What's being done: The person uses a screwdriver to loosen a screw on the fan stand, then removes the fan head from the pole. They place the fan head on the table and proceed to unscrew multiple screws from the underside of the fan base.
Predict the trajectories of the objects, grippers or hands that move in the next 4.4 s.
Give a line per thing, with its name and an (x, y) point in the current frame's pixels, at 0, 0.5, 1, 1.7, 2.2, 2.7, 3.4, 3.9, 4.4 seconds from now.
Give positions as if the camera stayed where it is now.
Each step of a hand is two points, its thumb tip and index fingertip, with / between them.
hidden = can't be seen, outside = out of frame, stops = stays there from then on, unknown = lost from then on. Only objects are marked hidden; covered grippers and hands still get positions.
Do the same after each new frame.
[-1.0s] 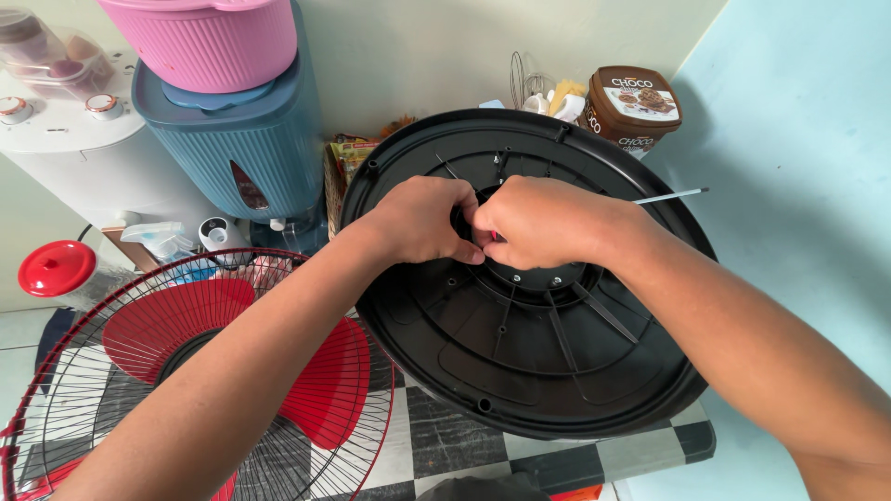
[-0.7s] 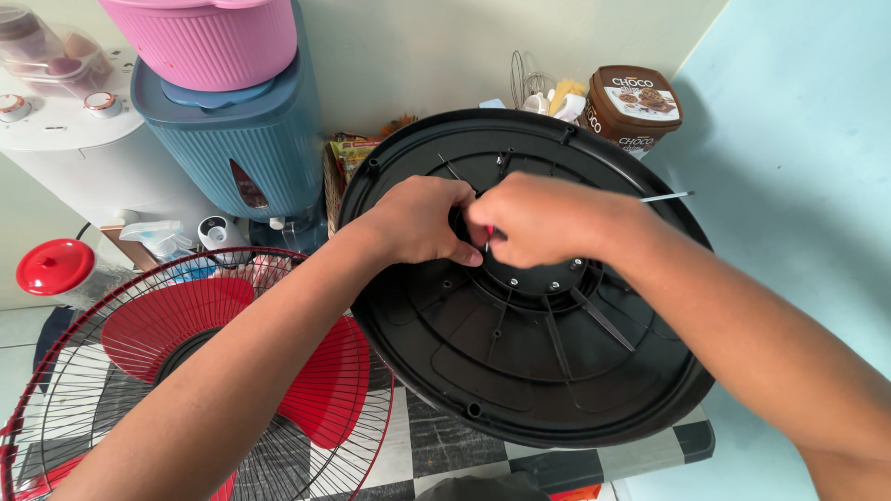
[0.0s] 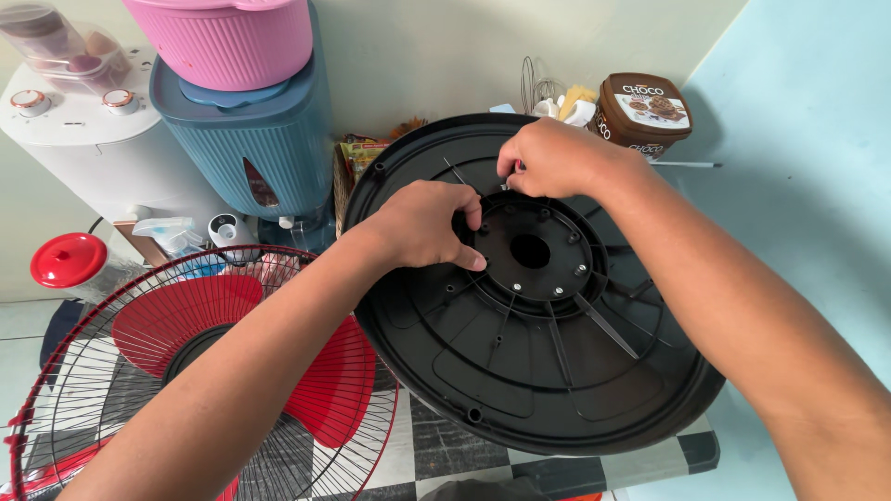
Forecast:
red and black screwdriver: (626, 163) (581, 117) (580, 177) (572, 181) (567, 186) (563, 185) (559, 185) (568, 183) (567, 177)
right hand: (516, 182)/(509, 174) (610, 55)/(597, 48) (598, 115)/(589, 81) (585, 101)/(591, 66) (594, 94)/(614, 69) (586, 103)/(606, 71) (577, 99)/(612, 76) (594, 80)/(617, 64) (581, 80)/(609, 58)

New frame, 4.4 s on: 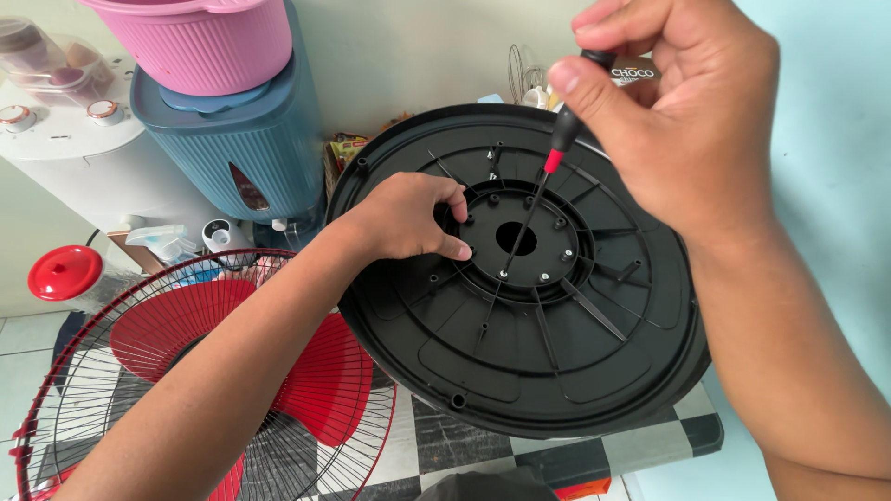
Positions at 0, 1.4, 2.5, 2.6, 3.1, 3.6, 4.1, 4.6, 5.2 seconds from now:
red and black screwdriver: (553, 163) (559, 167) (556, 155) (556, 155) (637, 80) (649, 200) (633, 208) (650, 151) (588, 138)
small silver screw: (503, 274) (504, 269) (503, 265) (504, 265) (502, 266) (502, 266) (502, 267) (503, 182) (484, 174)
right hand: (564, 62)/(592, 37) (575, 67)/(559, 65) (556, 91)/(567, 38) (558, 92)/(566, 39) (614, 83)/(579, 65) (511, 267)/(505, 249) (510, 268)/(516, 266) (516, 186)/(514, 182) (492, 171)/(493, 168)

